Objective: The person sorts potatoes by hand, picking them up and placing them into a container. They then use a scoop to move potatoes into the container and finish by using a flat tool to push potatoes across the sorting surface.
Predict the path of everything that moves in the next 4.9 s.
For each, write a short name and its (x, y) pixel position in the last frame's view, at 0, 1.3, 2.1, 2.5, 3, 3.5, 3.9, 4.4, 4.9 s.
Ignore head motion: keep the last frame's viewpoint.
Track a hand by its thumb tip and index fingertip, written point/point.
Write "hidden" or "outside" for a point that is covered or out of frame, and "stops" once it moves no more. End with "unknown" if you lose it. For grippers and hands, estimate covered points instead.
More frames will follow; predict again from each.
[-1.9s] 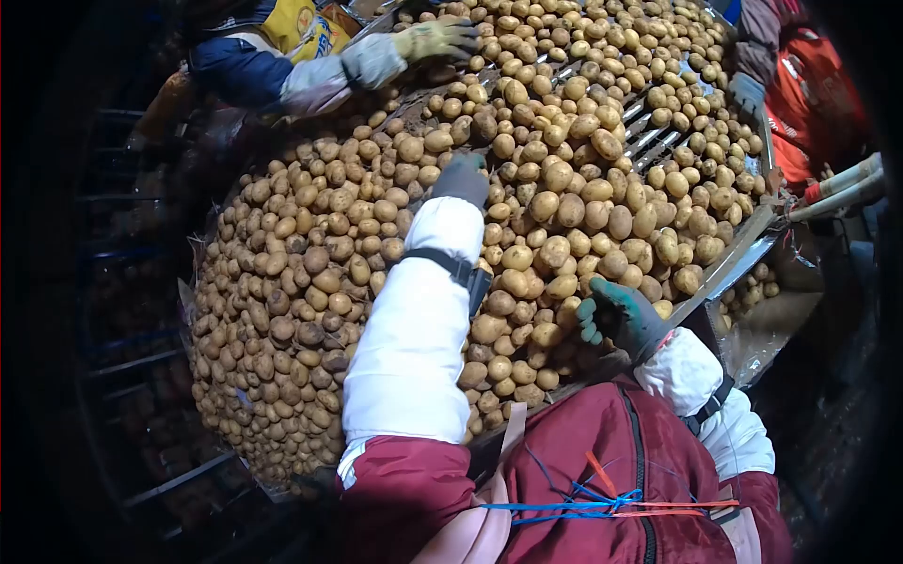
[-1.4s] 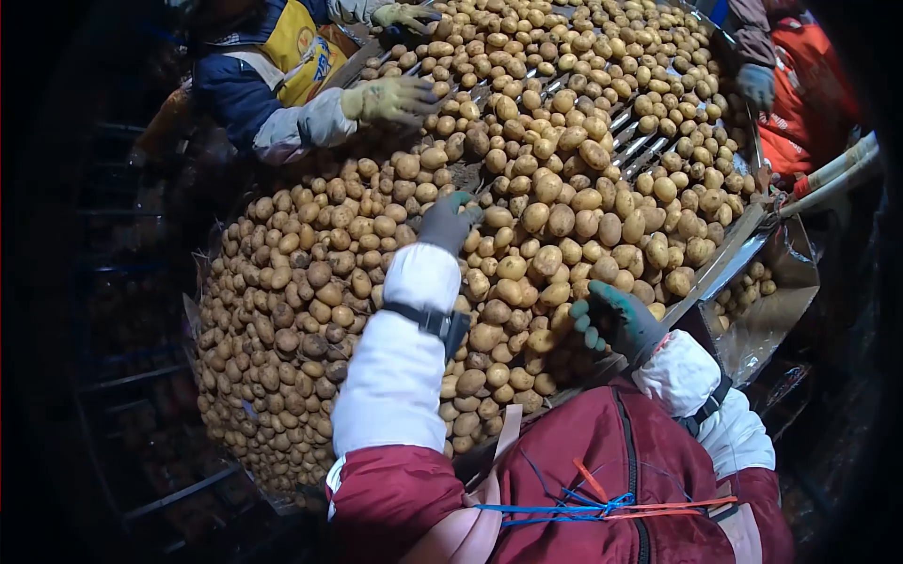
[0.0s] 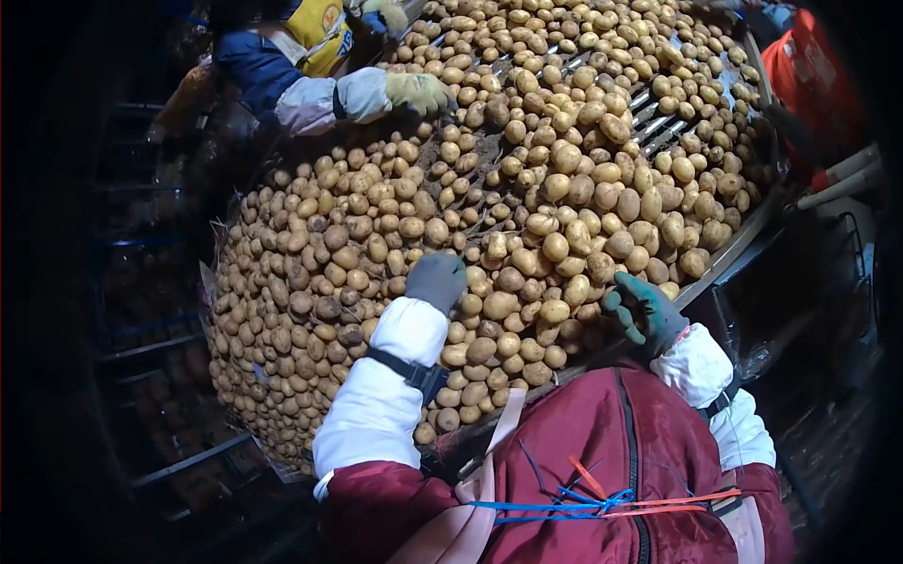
handful of tiny potatoes: hidden hidden hidden hidden hidden (595, 295) (611, 310) (622, 312) (633, 326)
left hand: (460, 268)/(456, 265) (482, 197)/(480, 182) (502, 206)/(491, 188) (500, 199)/(487, 190) (504, 197)/(492, 184) (574, 255)/(571, 238) (493, 236)/(484, 221) (475, 235)/(466, 225) (483, 241)/(487, 228)
right hand: (624, 272)/(613, 296) (627, 272)/(614, 301) (633, 272)/(621, 299) (628, 268)/(615, 297) (618, 269)/(605, 293) (615, 248)/(580, 265) (612, 272)/(587, 293) (627, 270)/(597, 294) (623, 289)/(608, 315)

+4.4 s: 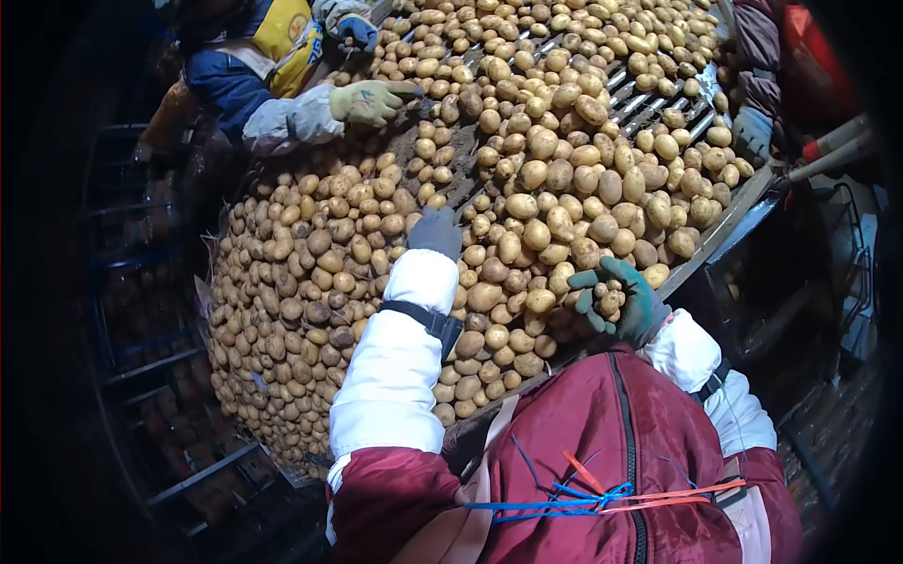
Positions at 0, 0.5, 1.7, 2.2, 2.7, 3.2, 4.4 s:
handful of tiny potatoes: (608, 299) (619, 313) (612, 318) (613, 316) (628, 288) (679, 307) hidden
left hand: (456, 229)/(447, 219) (463, 235)/(467, 221) (487, 222)/(489, 211) (480, 226)/(491, 214) (484, 237)/(485, 226) (673, 299)/(675, 280) (647, 201)/(657, 194)
right hand: (611, 255)/(580, 281) (607, 275)/(593, 303) (598, 292)/(587, 306) (597, 287)/(585, 305) (632, 248)/(597, 267) (687, 270)/(653, 271) (770, 294)/(747, 285)

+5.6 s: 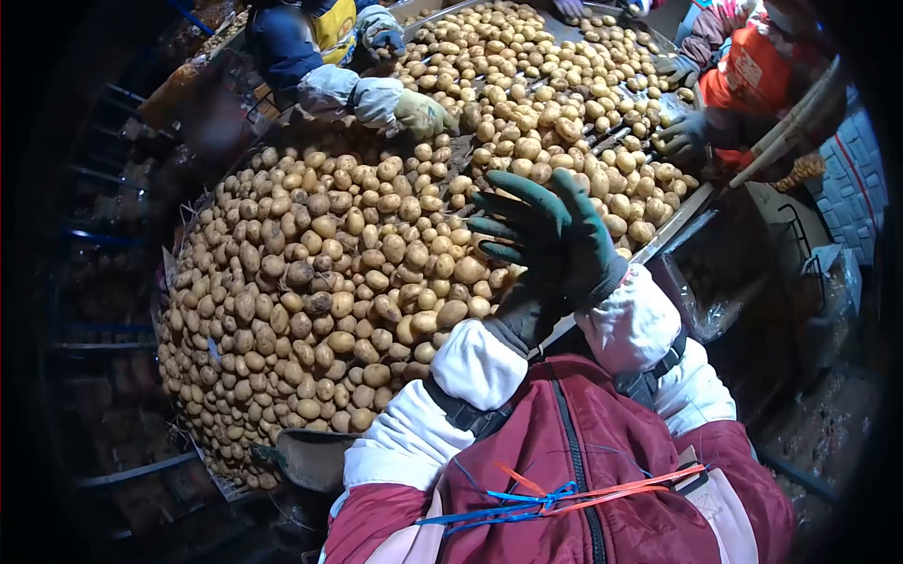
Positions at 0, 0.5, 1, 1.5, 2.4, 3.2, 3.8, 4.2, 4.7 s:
left hand: (554, 262)/(576, 251) (593, 318)/(594, 302) (551, 224)/(509, 172) (562, 155)/(537, 115) (561, 236)/(567, 203) (512, 281)/(508, 236) (447, 232)/(420, 206) (498, 240)/(464, 214) (521, 176)/(511, 160)
right hand: (565, 171)/(493, 180) (514, 245)/(512, 220) (583, 213)/(570, 195) (571, 133)/(564, 125) (612, 230)/(596, 226) (533, 308)/(511, 294) (594, 161)/(583, 164) (593, 216)/(581, 226) (619, 198)/(606, 206)

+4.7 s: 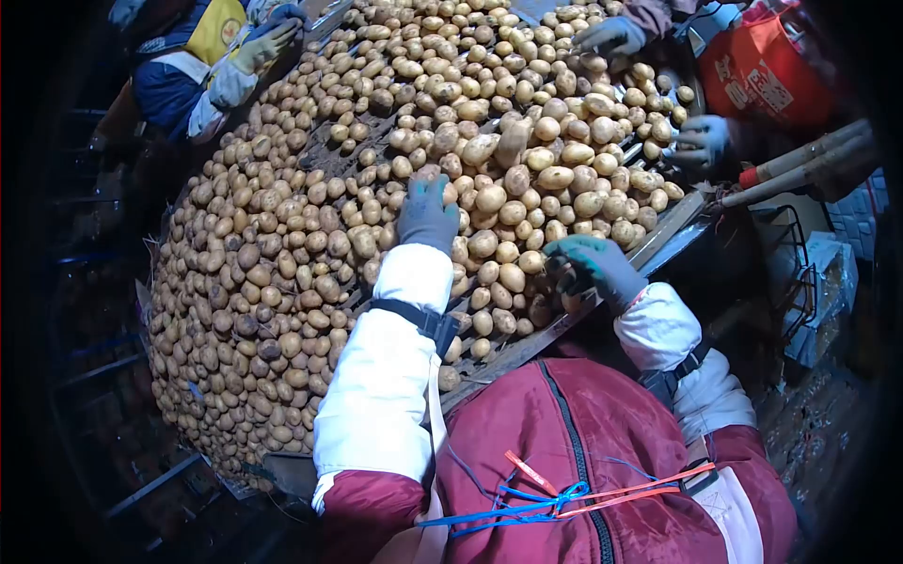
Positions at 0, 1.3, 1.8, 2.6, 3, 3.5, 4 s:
handful of yellow potatoes: hidden (537, 270) (553, 276) (582, 286) hidden hidden hidden
left hand: (452, 205)/(441, 184) (466, 297)/(453, 270) (350, 358)/(329, 339) (343, 367)/(321, 351) (361, 346)/(337, 336) (359, 340)/(334, 322) (391, 304)/(368, 278)
right hand: (567, 244)/(552, 248) (519, 249)/(510, 240) (485, 255)/(469, 243) (582, 281)/(570, 259) (703, 257)/(697, 247) (612, 198)/(607, 191) (622, 159)/(606, 151)

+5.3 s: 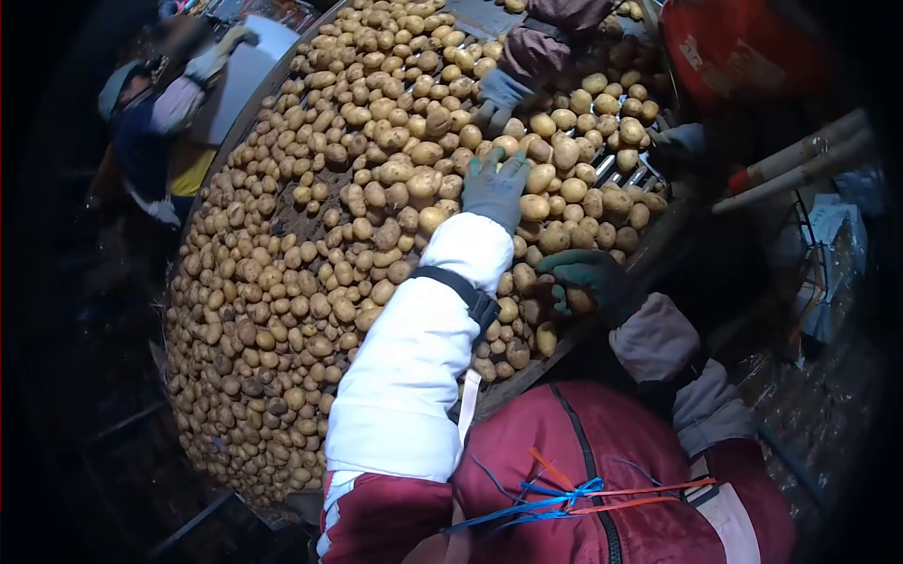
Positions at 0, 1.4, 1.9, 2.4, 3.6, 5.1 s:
handful of brownish potatoes: (578, 299) (536, 435) (542, 505) (607, 445) hidden hidden
left hand: (513, 187)/(525, 162) (520, 429)/(534, 377) (531, 471)/(538, 427) (450, 424)/(442, 388) (392, 360)/(369, 337) (331, 345)/(296, 329)
right hand: (563, 272)/(545, 267) (526, 403)/(502, 413) (543, 497)/(522, 492) (610, 433)/(595, 426) (473, 388)/(464, 382) (497, 358)/(481, 369)

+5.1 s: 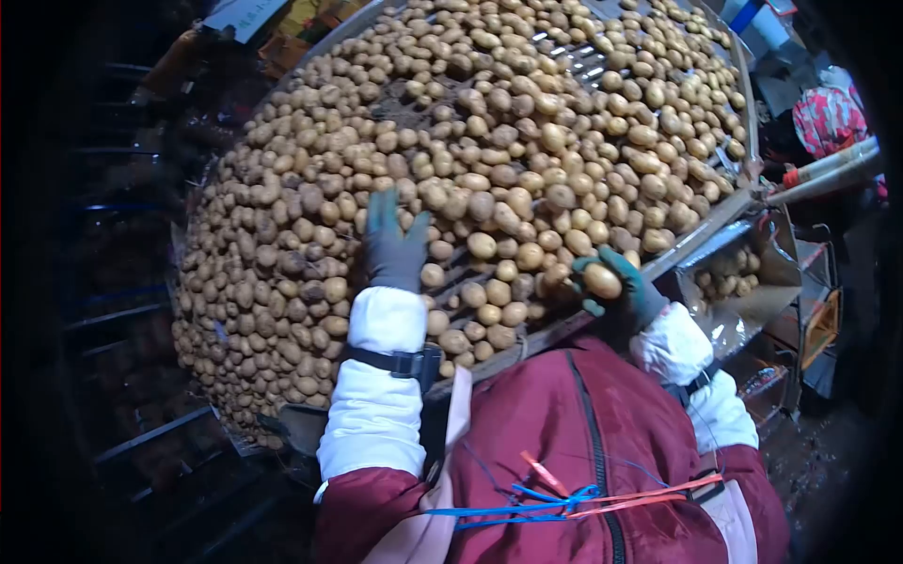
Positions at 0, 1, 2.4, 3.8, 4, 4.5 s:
metal scoop with green handle: (302, 427) (302, 427) (302, 427) (291, 398) (335, 349) (673, 193)
large oval potato: (602, 281) (546, 285) hidden hidden hidden hidden
left hand: (421, 218)/(390, 190) (495, 240)/(484, 205) (567, 297)/(560, 270) (272, 362)/(275, 357) (390, 316)/(395, 312) (471, 247)/(439, 188)
right hand: (606, 252)/(582, 267) (551, 262)/(530, 259) (749, 256)/(742, 242) (406, 352)/(404, 316) (424, 385)/(431, 346) (663, 265)/(657, 280)

